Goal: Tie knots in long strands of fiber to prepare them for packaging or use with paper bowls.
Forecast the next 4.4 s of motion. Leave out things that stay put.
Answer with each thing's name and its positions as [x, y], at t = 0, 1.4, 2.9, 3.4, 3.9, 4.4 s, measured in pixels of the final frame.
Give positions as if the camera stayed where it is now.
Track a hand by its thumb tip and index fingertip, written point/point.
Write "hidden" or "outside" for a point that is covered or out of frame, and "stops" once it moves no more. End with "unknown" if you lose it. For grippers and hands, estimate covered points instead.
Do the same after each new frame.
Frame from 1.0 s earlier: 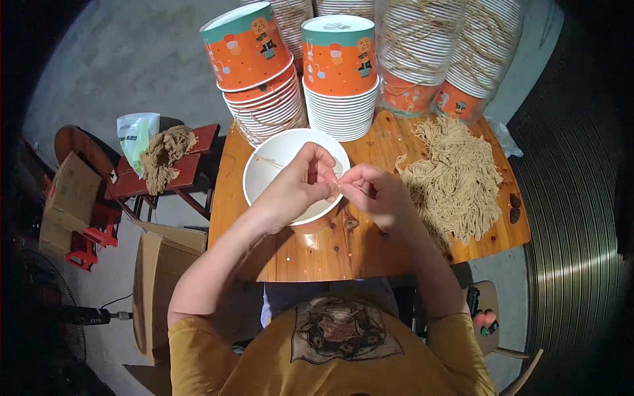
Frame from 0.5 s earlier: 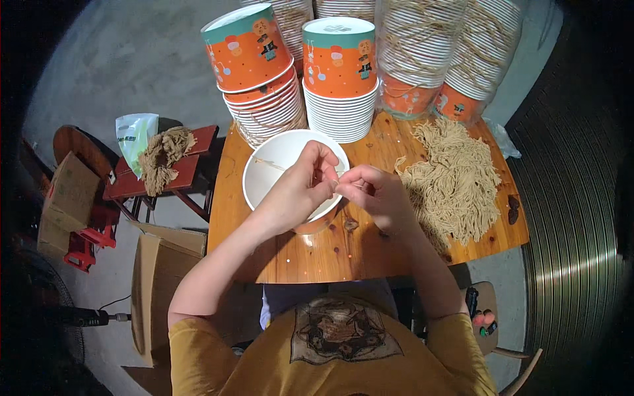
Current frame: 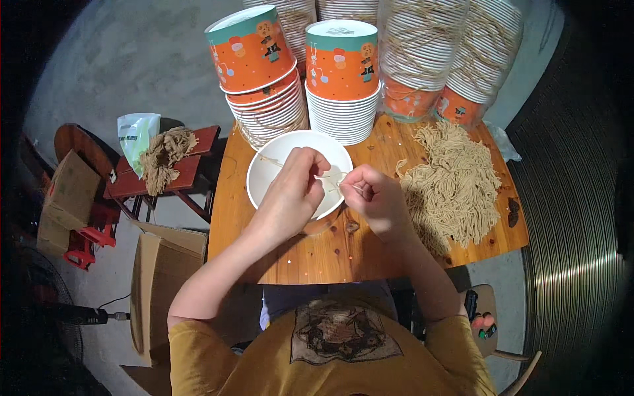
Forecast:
tan twine strand: [331, 178] [342, 177] [344, 181] [344, 182] [345, 181] [341, 177]
left hand: [320, 184]/[323, 169] [340, 190]/[340, 166] [332, 188]/[331, 187] [336, 185]/[332, 188] [338, 186]/[330, 186] [339, 201]/[326, 197]
right hand: [345, 192]/[349, 191] [349, 187]/[347, 188] [357, 188]/[354, 186] [356, 190]/[353, 185] [351, 192]/[355, 187] [369, 193]/[367, 184]

